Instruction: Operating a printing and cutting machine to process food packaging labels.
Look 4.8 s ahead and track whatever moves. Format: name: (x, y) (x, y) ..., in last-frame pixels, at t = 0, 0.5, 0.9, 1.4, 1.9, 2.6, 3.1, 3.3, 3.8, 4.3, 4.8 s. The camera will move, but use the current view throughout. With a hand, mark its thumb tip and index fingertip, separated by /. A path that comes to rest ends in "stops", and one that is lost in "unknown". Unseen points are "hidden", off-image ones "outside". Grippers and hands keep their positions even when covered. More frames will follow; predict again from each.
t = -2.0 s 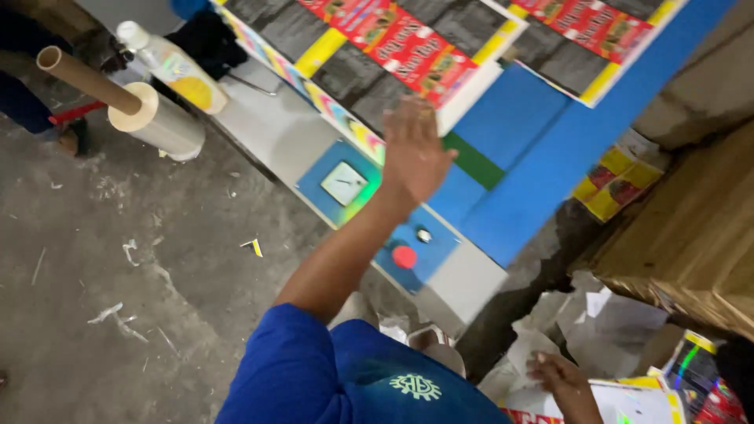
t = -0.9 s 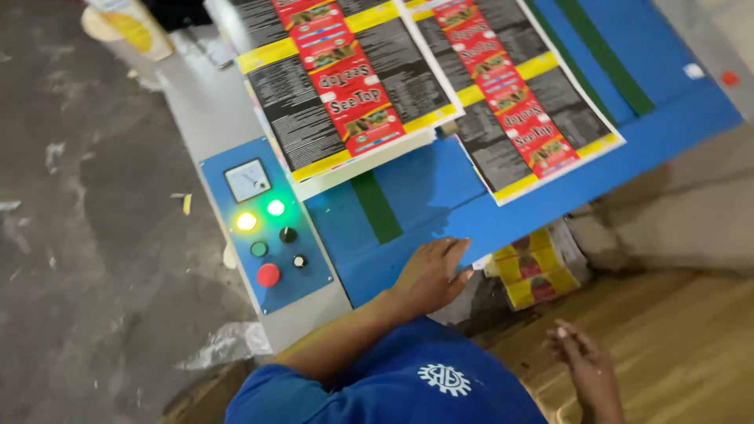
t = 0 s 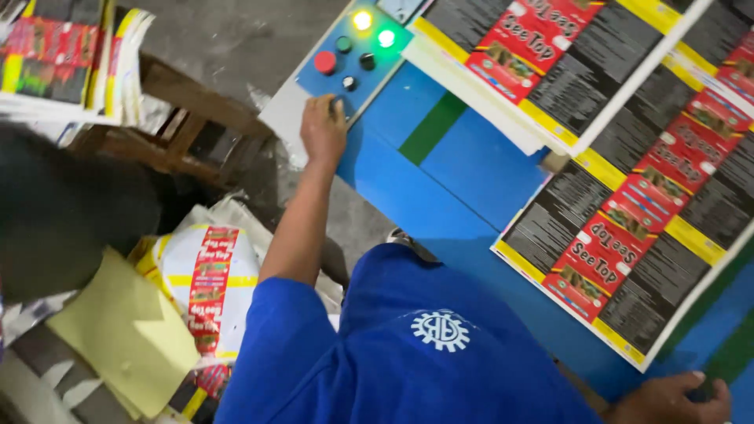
black control knob with white cap: (350, 84) (344, 101) (348, 99) (348, 103) (349, 101) (347, 105) stops
left hand: (344, 104)/(336, 97) (349, 106)/(336, 97) (349, 106)/(340, 95) (348, 111)/(341, 100) (355, 111)/(334, 98) (355, 117)/(336, 107) stops

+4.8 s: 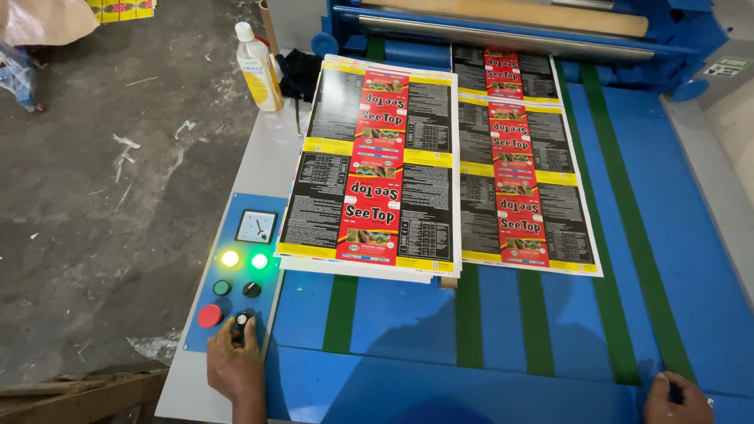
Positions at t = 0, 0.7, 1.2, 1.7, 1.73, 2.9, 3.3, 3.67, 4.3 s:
printed SeeTop label sheet: (377, 152) (379, 155) (367, 162) (445, 209) (456, 211) (623, 296) (632, 279) (643, 173) (643, 173)
printed SeeTop label sheet: hidden hidden (355, 142) (355, 142) (355, 142) (355, 142) (359, 144) (357, 144) (421, 224)
left hand: (253, 324)/(235, 324) (391, 287)/(382, 249) (405, 296)/(412, 272) (439, 329)/(444, 305) (432, 322)/(438, 299) (395, 266)/(390, 246) (399, 272)/(393, 253) (386, 246)/(385, 243) (430, 358)/(428, 343)
right hand: (662, 380)/(668, 381) (632, 356)/(633, 346) (484, 312)/(474, 293) (554, 331)/(551, 324) (561, 335)/(558, 326) (614, 384)/(609, 376) (603, 352)/(597, 346) (604, 367)/(594, 357) (539, 358)/(534, 346)

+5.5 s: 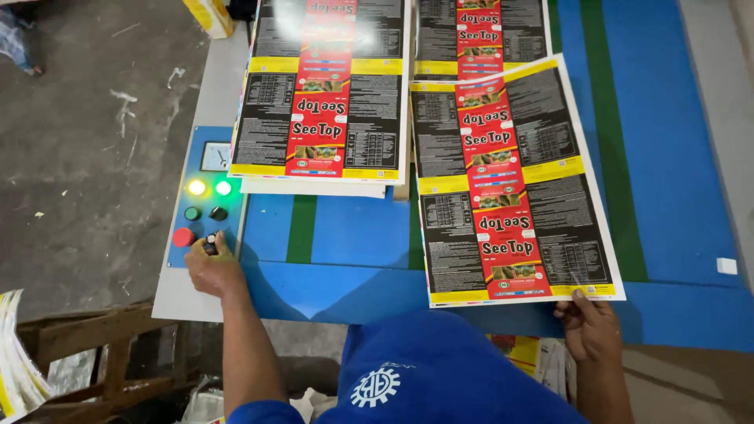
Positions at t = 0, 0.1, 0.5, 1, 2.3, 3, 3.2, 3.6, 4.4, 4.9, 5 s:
printed SeeTop label sheet: (495, 178) (494, 180) (496, 178) (499, 179) (488, 97) outside stops
printed SeeTop label sheet: (324, 66) (324, 66) (324, 66) (324, 66) (325, 68) (373, 115) (382, 120) (465, 139) (500, 149) (509, 90) (510, 63)
printed SeeTop label sheet: hidden hidden hidden hidden hidden (274, 56) (274, 56) (274, 56) (332, 56) stops
left hand: (222, 235)/(207, 243) (221, 235)/(207, 243) (222, 235)/(204, 245) (225, 233)/(204, 241) (342, 176)/(339, 170) (432, 248)/(432, 224) (430, 244)/(423, 211) (366, 196)/(340, 154) (339, 165)/(339, 162) (333, 165)/(335, 163) (332, 164)/(334, 160)
right hand: (578, 293)/(578, 284) (577, 294)/(577, 285) (574, 293)/(573, 285) (576, 292)/(577, 282) (537, 192)/(529, 193) (469, 229)/(463, 221) (491, 230)/(485, 227) (555, 262)/(554, 256) (560, 266)/(556, 265) (547, 186)/(540, 186) (547, 192)/(541, 192)

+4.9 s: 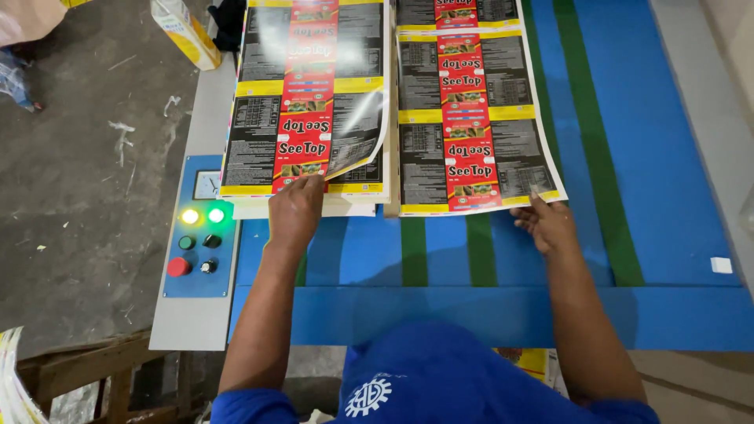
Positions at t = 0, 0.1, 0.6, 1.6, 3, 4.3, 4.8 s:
printed SeeTop label sheet: (465, 115) (461, 91) (461, 91) (461, 91) (461, 91) hidden hidden
printed SeeTop label sheet: (309, 87) (309, 87) (358, 138) (486, 185) (452, 9) stops
printed SeeTop label sheet: hidden hidden (259, 92) (259, 92) (368, 151) (482, 187) (466, 139)
printed SeeTop label sheet: hidden hidden hidden hidden (264, 87) (309, 73) (315, 115)
left hand: (316, 187)/(318, 185) (314, 187)/(316, 183) (410, 256)/(413, 244) (338, 193)/(327, 175) (431, 269)/(425, 249) (317, 166)/(313, 170) (342, 207)/(337, 211)
right hand: (534, 196)/(528, 195) (535, 201)/(529, 201) (456, 250)/(447, 240) (573, 296)/(570, 288) (458, 255)/(450, 249) (561, 299)/(556, 292) (532, 229)/(527, 225)

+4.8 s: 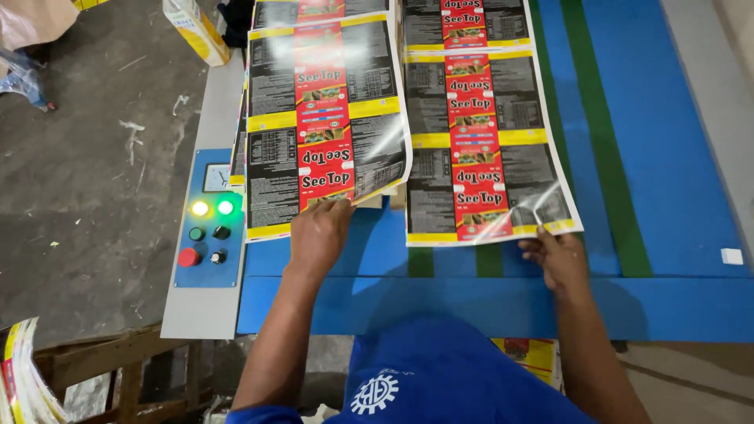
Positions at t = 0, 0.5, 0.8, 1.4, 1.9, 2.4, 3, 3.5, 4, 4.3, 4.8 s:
printed SeeTop label sheet: (475, 139) (469, 36) (469, 36) (469, 36) (469, 36) (469, 36) (469, 36) (469, 36) (469, 36) hidden hidden
printed SeeTop label sheet: (323, 115) (339, 135) (376, 150) (473, 179) (495, 187) (479, 160) (461, 30) stops
printed SeeTop label sheet: (249, 95) (249, 95) (249, 95) (249, 95) (324, 79) (332, 109) (341, 132) (384, 156) (486, 174) (490, 196) (480, 171)
printed SeeTop label sheet: hidden hidden hidden hidden (250, 94) (250, 94) (250, 94) (250, 94) (250, 94) (309, 89) (321, 106)
left hand: (349, 207)/(344, 210) (390, 239)/(391, 226) (436, 270)/(435, 245) (361, 218)/(330, 175) (324, 175)/(320, 178) (351, 212)/(348, 217) (375, 235)/(375, 225) (386, 232)/(382, 214) (343, 199)/(325, 170) (318, 176)/(317, 176) (346, 207)/(343, 207)
right hand: (541, 229)/(536, 225) (498, 257)/(491, 244) (472, 250)/(464, 243) (568, 288)/(565, 281) (575, 301)/(570, 295) (549, 263)/(546, 261) (505, 267)/(499, 254) (495, 253)/(489, 249) (572, 294)/(568, 286) (571, 309)/(568, 303) (554, 283)/(549, 280)

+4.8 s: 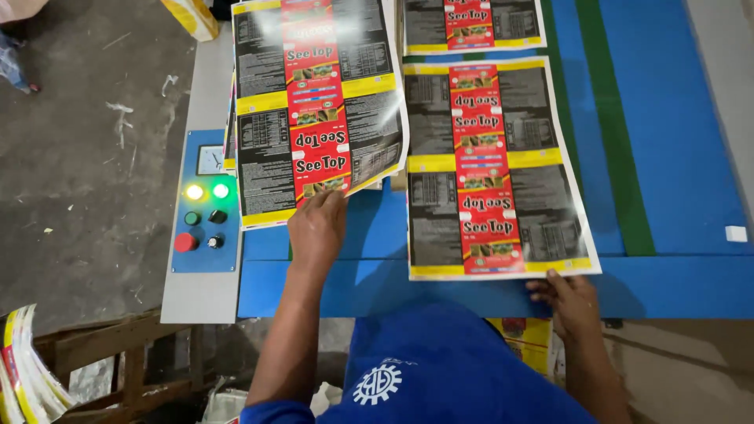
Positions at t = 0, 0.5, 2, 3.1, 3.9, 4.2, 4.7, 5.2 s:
printed SeeTop label sheet: (482, 161) (473, 3) (473, 3) (473, 3) hidden hidden hidden hidden
printed SeeTop label sheet: (315, 94) (311, 103) (503, 178) (492, 25) stops
printed SeeTop label sheet: hidden hidden (310, 62) (310, 69) (438, 138) (492, 153) (493, 176) (479, 151)
printed SeeTop label sheet: hidden hidden hidden hidden (317, 104) (314, 87) (323, 100) (327, 101)
left hand: (342, 198)/(339, 199) (339, 204)/(337, 196) (306, 144)/(307, 146) (295, 166)/(294, 153) (383, 227)/(372, 198) (332, 196)/(332, 182) (341, 184)/(335, 182) (347, 189)/(342, 187)
right hand: (552, 271)/(547, 267) (543, 237)/(543, 224) (570, 286)/(565, 280) (539, 233)/(535, 222) (541, 246)/(537, 240) (584, 269)/(578, 259) (573, 288)/(569, 281) (550, 255)/(548, 249)

